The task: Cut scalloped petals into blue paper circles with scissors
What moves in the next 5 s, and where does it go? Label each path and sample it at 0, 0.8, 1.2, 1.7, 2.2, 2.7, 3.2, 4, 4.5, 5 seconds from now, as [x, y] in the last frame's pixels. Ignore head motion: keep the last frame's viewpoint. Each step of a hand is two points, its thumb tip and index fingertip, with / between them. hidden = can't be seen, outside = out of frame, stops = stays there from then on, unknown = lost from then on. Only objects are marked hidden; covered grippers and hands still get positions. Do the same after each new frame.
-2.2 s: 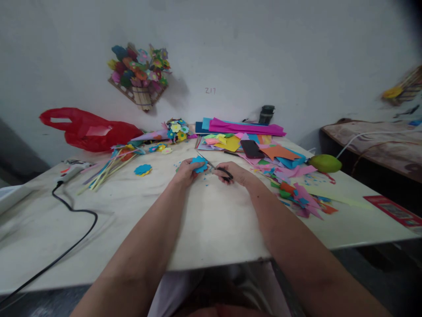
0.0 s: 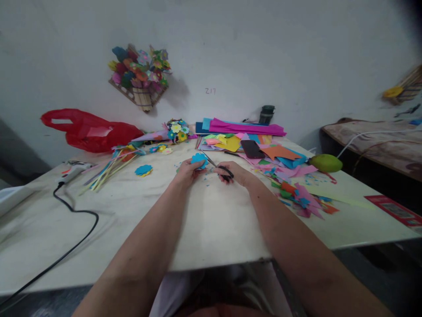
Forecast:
black-handled scissors: [218, 166] [217, 167] [216, 167] [218, 164] [222, 160] [223, 157] [223, 157] [223, 157] [218, 163] [211, 167]
blue scalloped paper flower: [199, 160] [200, 161] [199, 162] [200, 160] [206, 161] [212, 166] [213, 165] [209, 161] [182, 157] [161, 164]
left hand: [206, 162]/[203, 161] [206, 163]/[203, 161] [206, 162]/[203, 161] [207, 162]/[205, 160] [209, 164]/[209, 155] [211, 169]/[214, 160] [212, 159]/[207, 165] [208, 157]/[206, 161] [180, 153]/[177, 157] unknown
right hand: [212, 170]/[218, 175] [211, 170]/[218, 175] [212, 171]/[217, 175] [213, 168]/[218, 172] [216, 161]/[219, 167] [214, 163]/[218, 159] [215, 165]/[219, 158] [214, 162]/[218, 158] [206, 167]/[215, 163] [206, 174]/[210, 170]

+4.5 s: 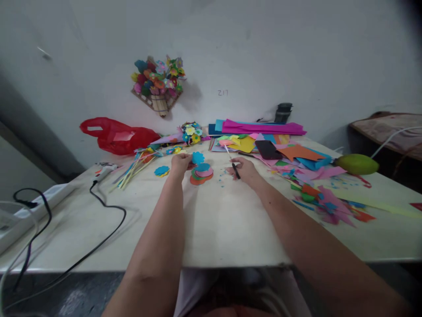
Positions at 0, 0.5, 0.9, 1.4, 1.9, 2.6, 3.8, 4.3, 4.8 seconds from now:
black-handled scissors: [233, 164] [222, 168] [222, 166] [236, 156] [236, 156] [226, 167] [219, 170] [216, 177] [216, 177]
blue scalloped paper flower: [197, 158] [178, 165] [165, 168] [161, 171] stops
blue paper circle: [203, 166] [203, 166] [203, 166] [203, 166] [205, 168] [206, 169] [199, 157] [202, 158] [208, 160]
pink paper circle: [206, 173] [206, 173] [206, 173] [206, 173] [206, 173] [206, 173] [206, 173] [203, 171] [195, 163]
right hand: [221, 168]/[230, 164] [221, 175]/[225, 171] [223, 172]/[226, 168] [235, 160]/[237, 158] [237, 162]/[239, 160] [231, 172]/[231, 171] [227, 175]/[230, 174] [211, 160]/[214, 162] [213, 163]/[212, 169]

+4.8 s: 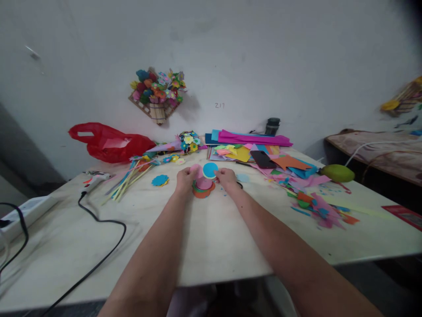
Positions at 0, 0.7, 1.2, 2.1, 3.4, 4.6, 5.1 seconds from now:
blue paper circle: [210, 169] [206, 182] [206, 182] hidden hidden hidden hidden
pink paper circle: [196, 172] [205, 171] [206, 172] [209, 170] [211, 179] stops
pale blue scalloped paper template: [244, 178] [243, 180] [242, 181] [214, 180] stops
left hand: [198, 164]/[194, 174] [209, 169]/[204, 175] [209, 171]/[204, 177] [211, 170]/[205, 176] [219, 177]/[211, 182] stops
right hand: [214, 172]/[213, 178] [237, 174]/[243, 169] [240, 176]/[242, 172] [212, 175]/[216, 175] [211, 174]/[215, 173] [211, 170]/[217, 178] [211, 169]/[217, 179]

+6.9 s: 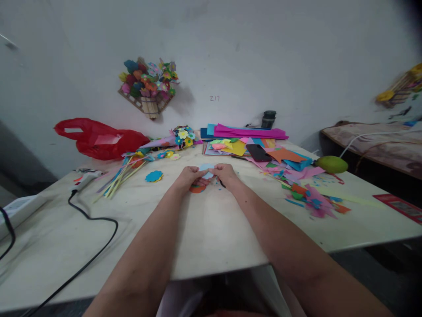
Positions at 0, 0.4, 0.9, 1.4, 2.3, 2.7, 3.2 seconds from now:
left hand: [213, 170]/[207, 175] [213, 170]/[205, 175] [213, 171]/[204, 175] [213, 170]/[204, 175] [213, 169]/[207, 172] [213, 169]/[208, 172] [202, 163]/[208, 170]
right hand: [206, 169]/[213, 173] [205, 169]/[213, 173] [209, 161]/[211, 171] [206, 168]/[212, 173] stops

